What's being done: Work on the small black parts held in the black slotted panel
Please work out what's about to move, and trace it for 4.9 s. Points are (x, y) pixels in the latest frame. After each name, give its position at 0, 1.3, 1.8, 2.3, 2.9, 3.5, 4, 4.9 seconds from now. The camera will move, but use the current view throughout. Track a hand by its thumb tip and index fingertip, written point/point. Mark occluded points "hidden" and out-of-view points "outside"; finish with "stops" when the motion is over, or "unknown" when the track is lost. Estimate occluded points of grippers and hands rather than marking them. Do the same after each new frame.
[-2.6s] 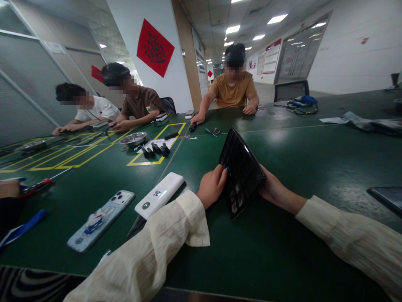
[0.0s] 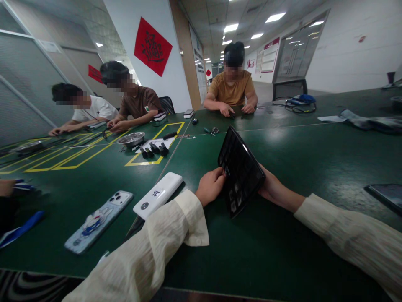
glossy black slotted panel: (240, 171) (224, 168) (218, 185) (216, 188) (222, 187) (221, 193) (223, 191) (228, 190)
black stand neck bracket: hidden (251, 169) (241, 165) (235, 164) (234, 163) (224, 168) (225, 166) (228, 165)
right hand: (251, 166)/(245, 162) (247, 173)/(252, 157) (235, 172)/(239, 153) (229, 173)/(231, 153) (229, 172)/(228, 153) (220, 178)/(217, 158) (222, 174)/(221, 155) (223, 172)/(221, 155)

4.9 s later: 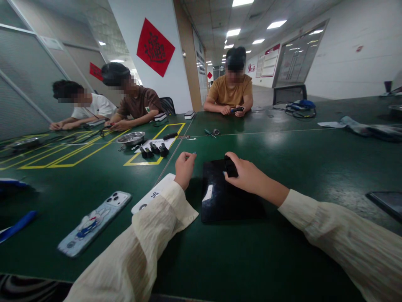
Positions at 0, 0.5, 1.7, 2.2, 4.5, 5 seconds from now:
glossy black slotted panel: (230, 194) (227, 193) (224, 184) (255, 168) hidden (324, 144)
black stand neck bracket: (230, 168) (234, 170) (224, 165) (257, 150) hidden hidden
right hand: (225, 175)/(223, 158) (225, 188)/(221, 157) (191, 214)/(195, 193) (227, 180)/(228, 166) unknown

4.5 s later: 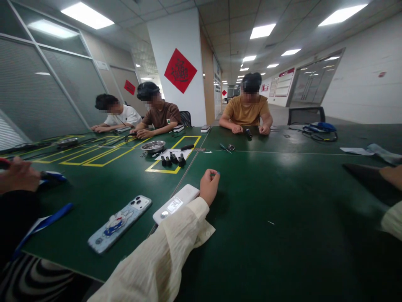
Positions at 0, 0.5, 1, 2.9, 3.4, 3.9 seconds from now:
glossy black slotted panel: hidden (358, 175) (358, 175) (358, 175) (325, 170) (314, 168)

